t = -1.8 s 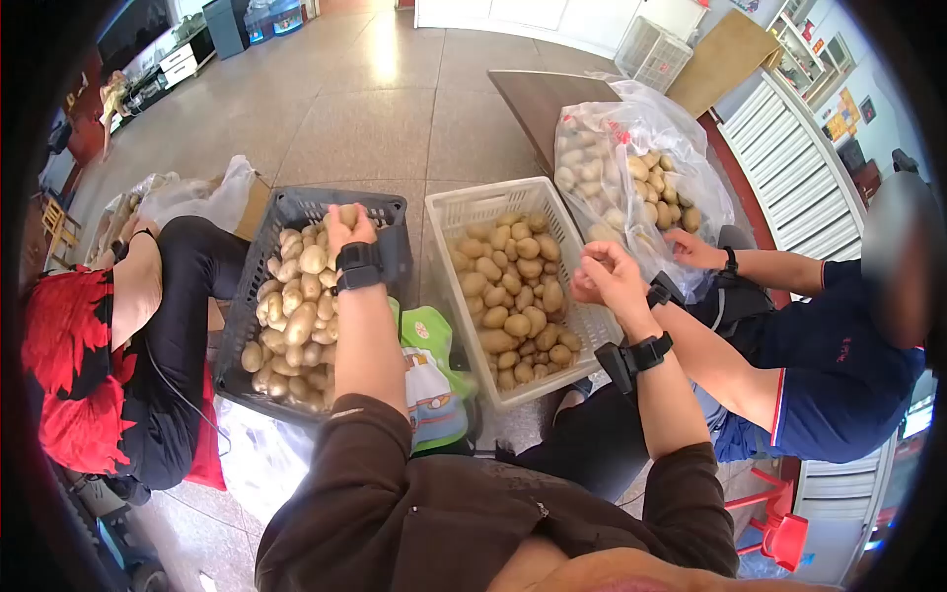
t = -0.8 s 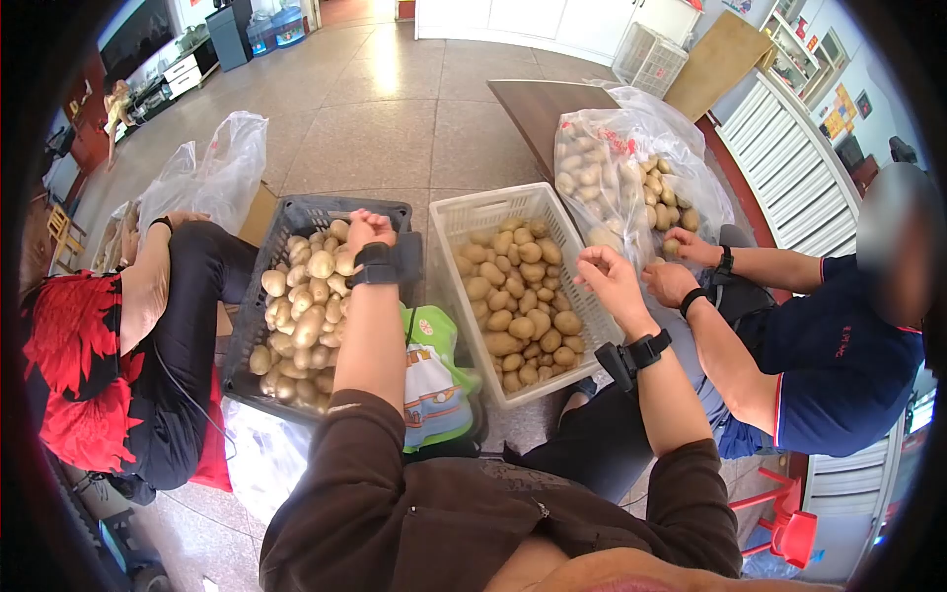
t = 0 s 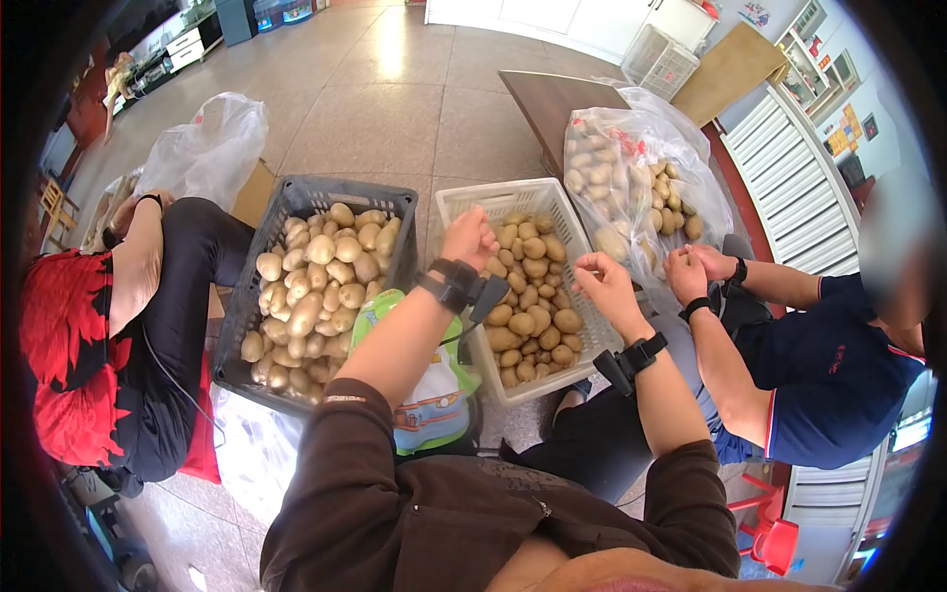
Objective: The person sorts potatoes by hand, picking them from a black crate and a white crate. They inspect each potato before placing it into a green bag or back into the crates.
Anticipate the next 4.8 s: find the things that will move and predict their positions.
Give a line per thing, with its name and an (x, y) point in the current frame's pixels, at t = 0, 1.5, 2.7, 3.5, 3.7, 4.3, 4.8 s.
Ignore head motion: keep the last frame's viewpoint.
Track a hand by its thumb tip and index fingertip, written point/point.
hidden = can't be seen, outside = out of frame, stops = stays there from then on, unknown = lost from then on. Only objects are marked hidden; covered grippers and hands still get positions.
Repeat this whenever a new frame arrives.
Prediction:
plump tan potato: hidden hidden hidden hidden (556, 296) (502, 247) (482, 232)
left hand: (480, 204)/(483, 217) (507, 225)/(504, 225) (515, 227)/(513, 230) (511, 227)/(510, 232) (507, 223)/(505, 228) (500, 215)/(512, 223) (489, 217)/(485, 215)
right hand: (580, 271)/(579, 266) (539, 292)/(539, 292) (536, 323)/(543, 308) (533, 326)/(540, 302) (535, 315)/(546, 296) (524, 243)/(529, 230) (579, 264)/(585, 255)

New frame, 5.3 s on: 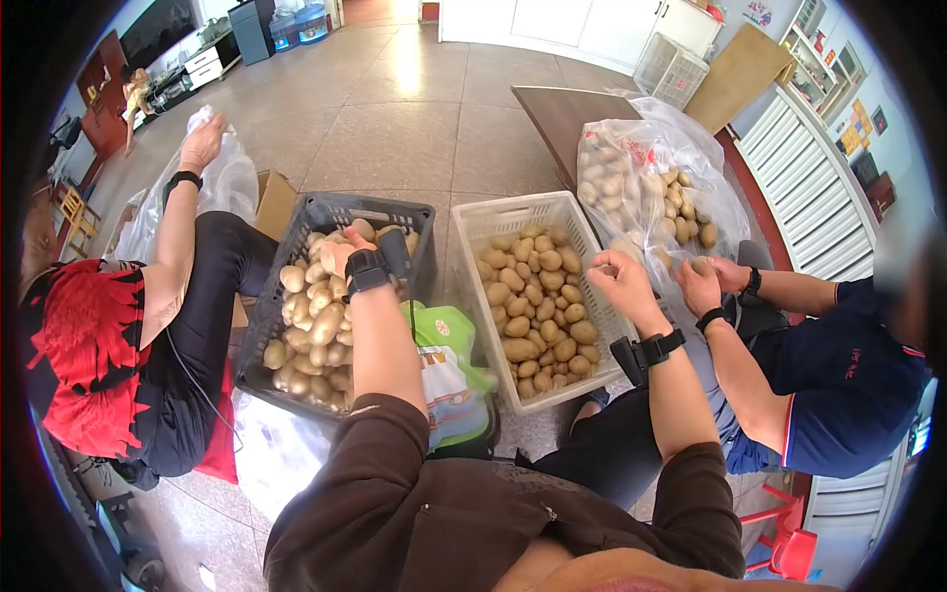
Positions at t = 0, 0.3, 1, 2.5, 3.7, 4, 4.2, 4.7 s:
plump tan potato: (330, 244) (318, 257) (303, 245) stops
left hand: (324, 246)/(334, 242) (326, 247)/(333, 240) (408, 204)/(416, 209) (488, 205)/(494, 214) (494, 210)/(501, 219) (492, 208)/(499, 217) (494, 212)/(499, 221) (520, 232)/(532, 244)
right hand: (593, 274)/(598, 265) (590, 274)/(595, 266) (587, 277)/(594, 269) (540, 309)/(549, 292) (564, 310)/(568, 293) (562, 313)/(571, 305) (554, 313)/(567, 306) (535, 243)/(543, 233)

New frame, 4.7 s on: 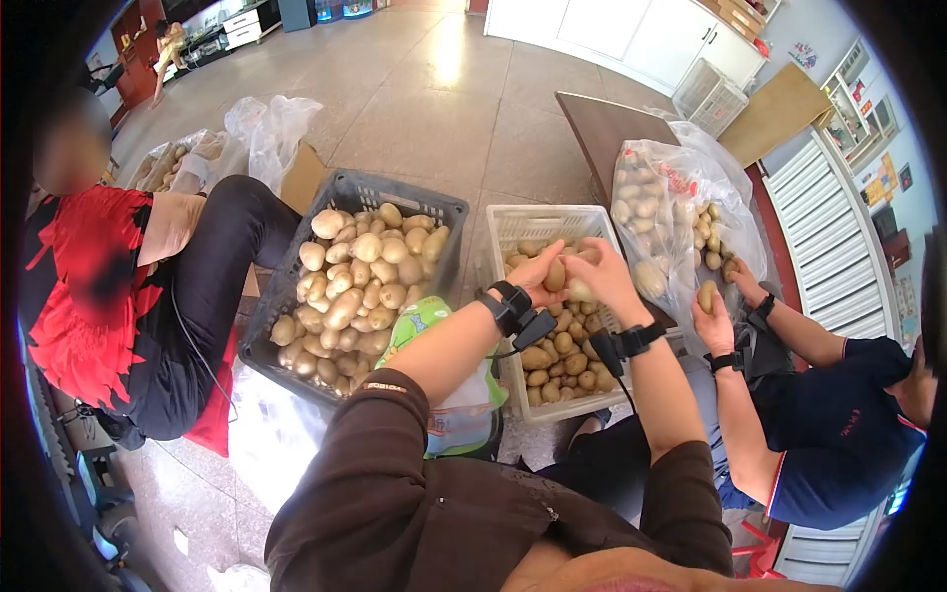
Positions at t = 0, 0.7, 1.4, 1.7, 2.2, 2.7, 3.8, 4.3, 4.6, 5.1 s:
oval brown potato: (555, 275) (480, 234) hidden hidden hidden hidden hidden hidden hidden hidden
oblong yellow potato: (587, 256) (636, 282) (609, 274) (521, 251) (367, 222) (333, 224) (314, 254) stops
left hand: (560, 243)/(569, 257) (473, 201)/(477, 214) (404, 201)/(427, 208) (602, 313)/(614, 339) (408, 214)/(432, 225) (358, 223)/(363, 229) (544, 315)/(539, 317) (553, 317)/(546, 318) stops
right hand: (576, 257)/(584, 248) (671, 265)/(651, 278) (667, 272)/(650, 287) (635, 305)/(626, 289) (645, 307)/(635, 304) (632, 309)/(623, 305) (562, 310)/(563, 310) (586, 335)/(604, 329) (587, 338)/(606, 333) (601, 345)/(608, 338)

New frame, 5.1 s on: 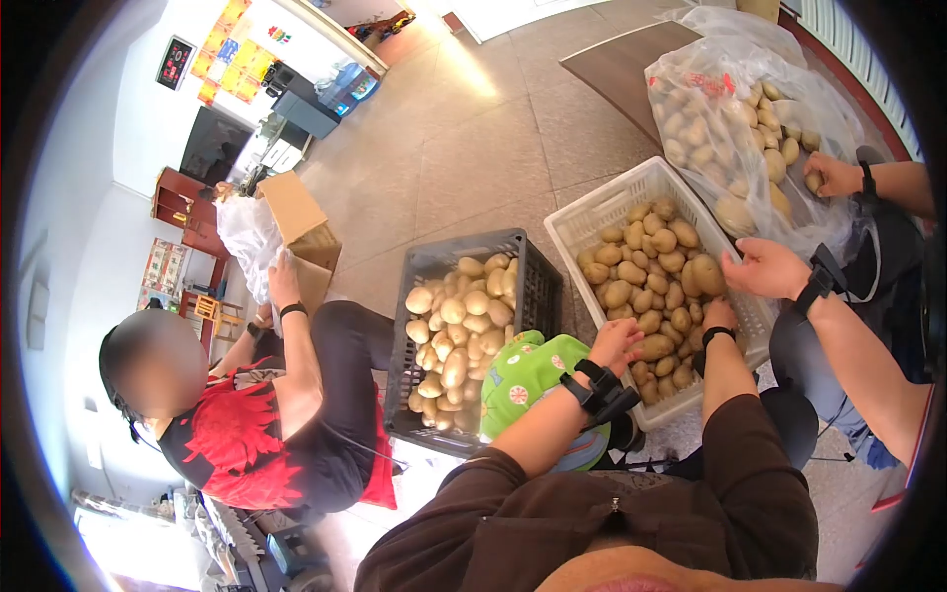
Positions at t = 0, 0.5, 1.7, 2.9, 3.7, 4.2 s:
oval tan potato: hidden (708, 301) (624, 321) (486, 304) hidden hidden
left hand: (633, 318)/(633, 320) (631, 315)/(630, 317) (613, 302)/(631, 311) (492, 306)/(489, 311) (620, 321)/(619, 325) (622, 320)/(622, 322)
right hand: (715, 309)/(722, 298) (686, 316)/(689, 324) (634, 392)/(641, 386) (636, 388)/(641, 387) (686, 315)/(690, 311) (708, 300)/(725, 302)

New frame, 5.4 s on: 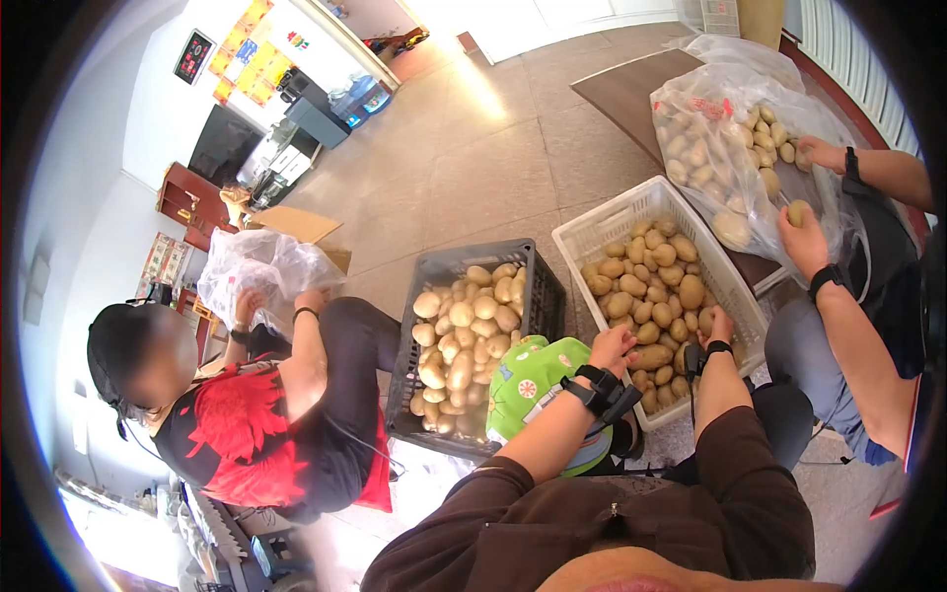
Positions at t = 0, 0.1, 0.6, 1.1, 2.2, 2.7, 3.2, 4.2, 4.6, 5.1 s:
large brown potato: (707, 321) (706, 315) (662, 282) (639, 284) stops
large round yellow potato: hidden hidden hidden hidden hidden hidden hidden hidden (666, 335) (628, 326)
left hand: (625, 327)/(625, 329) (626, 326)/(626, 329) (627, 326)/(627, 330) (629, 324)/(631, 328) (631, 326)/(632, 329) (632, 325)/(633, 329) (633, 325)/(635, 328) (630, 328)/(631, 330) (625, 321)/(628, 327) (626, 313)/(635, 313)
right hand: (713, 307)/(713, 313) (717, 301)/(709, 309) (666, 290)/(676, 284) (706, 327)/(724, 321) (711, 344)/(721, 344) (707, 351)/(718, 353) (702, 355)/(711, 351) (680, 370)/(688, 366) (665, 325)/(665, 324) (626, 368)/(633, 365)

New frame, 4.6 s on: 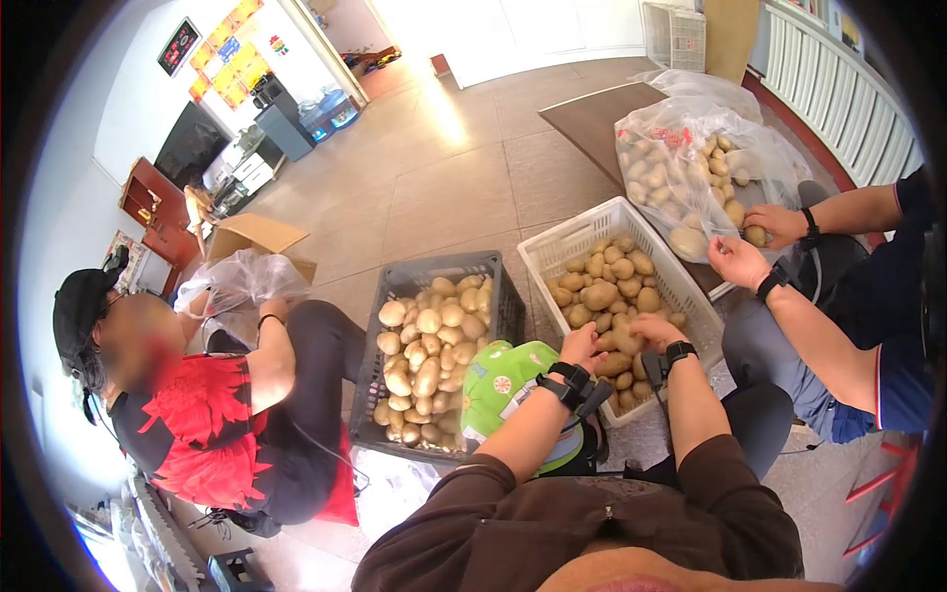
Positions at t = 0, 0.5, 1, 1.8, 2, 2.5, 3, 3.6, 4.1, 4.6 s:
large round yellow potato: (629, 337) (598, 322) (519, 300) (395, 355) (385, 357) stops
left hand: (592, 323)/(594, 329) (596, 309)/(604, 310) (499, 288)/(528, 287) (381, 348)/(391, 339) (389, 330)/(398, 322) (572, 320)/(579, 326) (576, 318)/(579, 325) stops
right hand: (628, 327)/(628, 327) (593, 367)/(599, 365) (590, 397)/(598, 376) (591, 398)/(599, 377) (590, 398)/(598, 377) (581, 395)/(589, 378) (618, 327)/(622, 328) (636, 335)/(640, 343) (634, 352)/(637, 356) (647, 329)/(642, 339)

